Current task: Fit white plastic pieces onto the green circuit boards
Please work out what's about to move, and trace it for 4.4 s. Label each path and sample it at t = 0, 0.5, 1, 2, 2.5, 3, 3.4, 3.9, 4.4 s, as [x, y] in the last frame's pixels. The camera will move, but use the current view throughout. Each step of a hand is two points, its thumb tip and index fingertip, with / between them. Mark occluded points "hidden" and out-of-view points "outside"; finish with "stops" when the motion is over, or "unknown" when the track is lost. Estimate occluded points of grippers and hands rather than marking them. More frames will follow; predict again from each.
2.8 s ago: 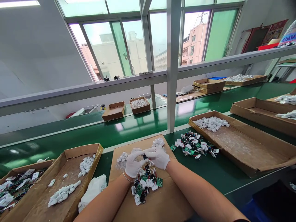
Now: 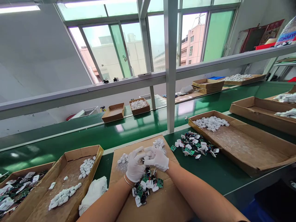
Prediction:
green circuit board with wired black and white parts: [143, 161] [143, 161] [145, 163] [145, 163] [144, 163] [146, 163] [149, 167] [148, 168] [146, 163]
left hand: [146, 159]/[146, 155] [147, 159]/[146, 154] [148, 161]/[148, 157] [148, 161]/[148, 159] [147, 161]/[147, 159] [151, 164]/[149, 155] [152, 165]/[150, 156] [149, 167]/[148, 153] [145, 157]/[145, 148]
right hand: [144, 165]/[142, 152] [144, 165]/[141, 153] [146, 164]/[142, 158] [146, 165]/[142, 159] [148, 165]/[143, 159] [145, 165]/[145, 159] [144, 164]/[142, 162] [144, 163]/[143, 161] [144, 161]/[144, 154]

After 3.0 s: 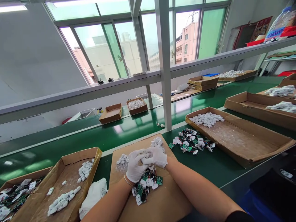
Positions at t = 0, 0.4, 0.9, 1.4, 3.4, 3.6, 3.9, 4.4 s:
left hand: [150, 162]/[148, 154] [150, 164]/[148, 155] [147, 166]/[146, 152] [144, 157]/[143, 148] [146, 148]/[146, 143] [148, 158]/[147, 147] [149, 162]/[148, 152] [150, 165]/[149, 157]
right hand: [144, 164]/[144, 158] [142, 163]/[141, 162] [143, 162]/[142, 161] [143, 160]/[142, 154] [142, 160]/[141, 160] [145, 155]/[145, 157] [144, 160]/[144, 160] unknown

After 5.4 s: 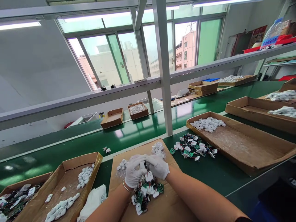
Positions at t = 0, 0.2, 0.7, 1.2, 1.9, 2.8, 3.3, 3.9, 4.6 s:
small white plastic piece: hidden hidden [144, 161] [144, 163] [146, 163] [147, 163] [147, 165] stops
right hand: [143, 164]/[146, 168] [142, 166]/[144, 168] [143, 164]/[146, 166] [141, 173]/[141, 163] [144, 171]/[142, 165] [145, 168]/[143, 162] [146, 170]/[143, 162] [147, 174]/[145, 166] [145, 172]/[149, 171]

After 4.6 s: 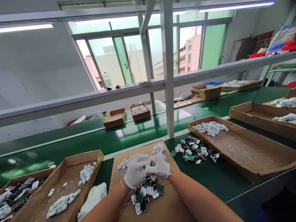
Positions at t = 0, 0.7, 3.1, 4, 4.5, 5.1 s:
green circuit board with wired black and white parts: [149, 171] [147, 171] [88, 175] stops
green circuit board with wired black and white parts: hidden hidden hidden [144, 173] [145, 169] [145, 164]
right hand: [145, 172]/[149, 171] [149, 164]/[145, 164] [151, 156]/[149, 154] [150, 156]/[149, 153] [146, 160]/[146, 155] [148, 160]/[147, 157]

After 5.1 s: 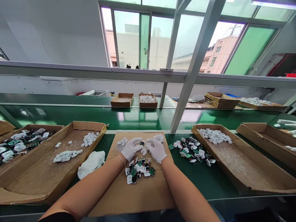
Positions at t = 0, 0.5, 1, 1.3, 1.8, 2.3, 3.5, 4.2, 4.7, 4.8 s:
left hand: [143, 146]/[143, 140] [144, 148]/[144, 142] [145, 149]/[145, 143] [144, 148]/[144, 141] [144, 147]/[143, 142] [144, 147]/[144, 142] [142, 148]/[142, 142] [145, 150]/[145, 146] [145, 154]/[146, 140] [147, 156]/[149, 143]
right hand: [147, 144]/[146, 141] [147, 144]/[146, 141] [146, 145]/[144, 143] [146, 145]/[144, 144] [146, 145]/[144, 144] [146, 144]/[145, 142] [147, 145]/[143, 143] [147, 146]/[144, 148] [144, 149]/[144, 146] [143, 152]/[144, 149]

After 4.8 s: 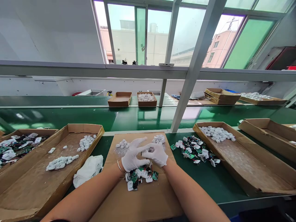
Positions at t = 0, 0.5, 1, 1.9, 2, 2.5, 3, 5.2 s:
green circuit board with wired black and white parts: [145, 154] [141, 156] [142, 156] [144, 158] [144, 158] [144, 159] [145, 157] [140, 159]
left hand: [148, 160]/[150, 146] [150, 161]/[152, 152] [148, 157]/[152, 152] [148, 158]/[152, 151] [148, 158]/[152, 152] [148, 158]/[152, 151] [148, 158]/[148, 151] [142, 163]/[142, 140]
right hand: [143, 155]/[145, 152] [142, 157]/[141, 153] [142, 159]/[140, 155] [145, 159]/[141, 155] [144, 159]/[140, 154] [146, 155]/[140, 152] [145, 153]/[143, 152] [137, 160]/[137, 159]

